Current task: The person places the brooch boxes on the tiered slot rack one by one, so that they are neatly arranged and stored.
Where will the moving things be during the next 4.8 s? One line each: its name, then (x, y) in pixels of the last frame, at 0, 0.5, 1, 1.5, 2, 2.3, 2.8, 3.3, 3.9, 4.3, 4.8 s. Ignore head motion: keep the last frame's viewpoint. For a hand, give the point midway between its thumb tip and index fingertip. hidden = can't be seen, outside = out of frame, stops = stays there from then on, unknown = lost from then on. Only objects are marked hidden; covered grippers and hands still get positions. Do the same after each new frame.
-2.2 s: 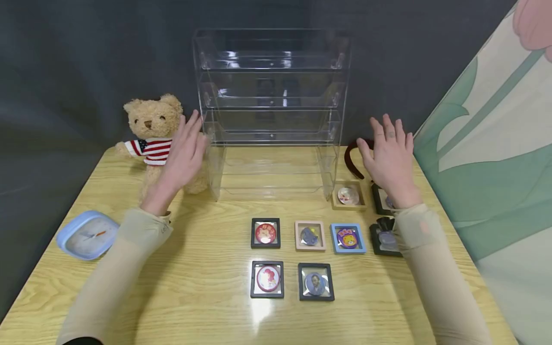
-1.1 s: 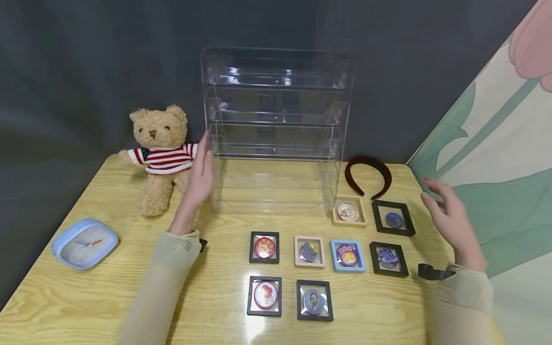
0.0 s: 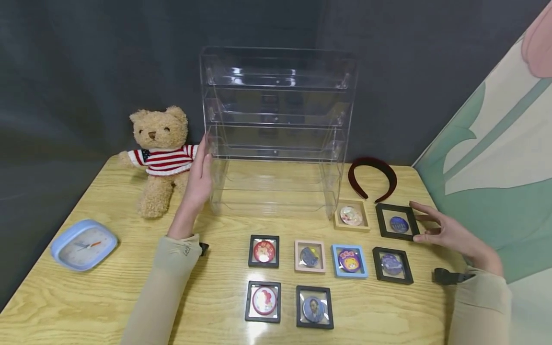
black brooch box with dark blue badge: (398, 221) (397, 222) (396, 220) (400, 216) (401, 214) (405, 209) (407, 202) (405, 199) (401, 189) (399, 185) (392, 174)
right hand: (418, 219) (416, 219) (414, 220) (419, 215) (424, 208) (430, 205) (436, 199) (436, 194) (434, 185) (433, 181) (429, 169)

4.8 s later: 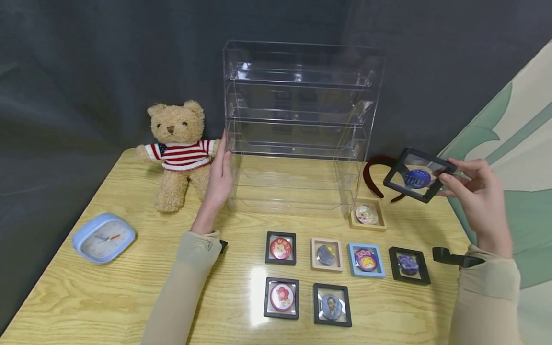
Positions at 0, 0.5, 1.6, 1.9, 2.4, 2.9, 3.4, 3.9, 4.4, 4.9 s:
black brooch box with dark blue badge: (419, 175) (415, 169) (386, 156) (378, 153) (372, 146) (363, 139) (352, 134) (347, 128) (344, 127) (331, 118)
right hand: (453, 171) (449, 164) (419, 149) (411, 143) (405, 136) (395, 129) (384, 125) (376, 118) (372, 115) (360, 108)

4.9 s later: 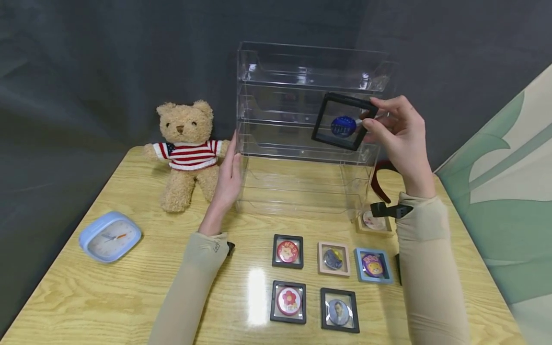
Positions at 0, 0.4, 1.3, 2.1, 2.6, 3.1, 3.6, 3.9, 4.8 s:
black brooch box with dark blue badge: (344, 122) (327, 113) (310, 95) (291, 89) (284, 89) (281, 88) (278, 87) (278, 87) (273, 87)
right hand: (373, 112) (356, 103) (337, 85) (314, 79) (307, 77) (303, 76) (300, 75) (300, 75) (295, 75)

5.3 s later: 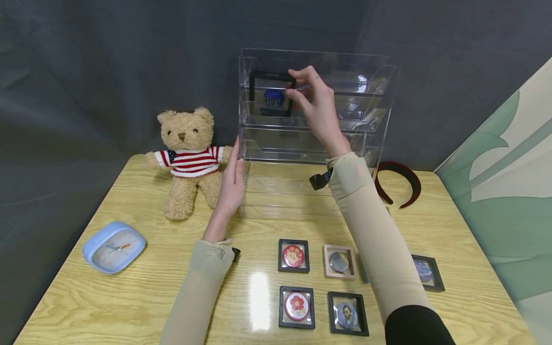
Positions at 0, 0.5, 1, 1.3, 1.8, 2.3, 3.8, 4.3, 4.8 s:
right hand: (293, 85) (288, 92) (295, 92) (302, 92) (324, 93) (365, 104) (405, 196) (394, 215) (394, 216)

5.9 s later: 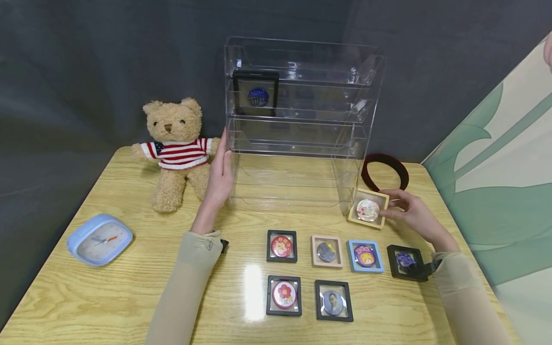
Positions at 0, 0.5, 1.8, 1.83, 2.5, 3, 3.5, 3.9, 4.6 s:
tan brooch box with cream badge: (368, 208) (371, 205) (387, 188) (386, 188) (382, 177) (374, 166) (368, 160) (365, 156) (353, 136)
right hand: (387, 202) (392, 197) (413, 182) (413, 182) (412, 169) (404, 157) (398, 151) (395, 146) (385, 125)

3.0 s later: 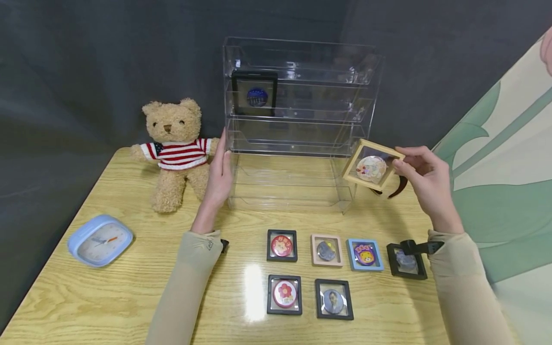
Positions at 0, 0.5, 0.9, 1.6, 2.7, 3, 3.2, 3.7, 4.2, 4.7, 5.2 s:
tan brooch box with cream badge: (373, 165) (367, 159) (364, 155) (352, 135) (325, 102) (323, 95) (322, 91) (318, 88) (313, 88) (309, 91) (305, 96)
right hand: (402, 156) (396, 149) (394, 145) (383, 124) (353, 90) (352, 81) (350, 77) (344, 75) (337, 73) (331, 75) (327, 82)

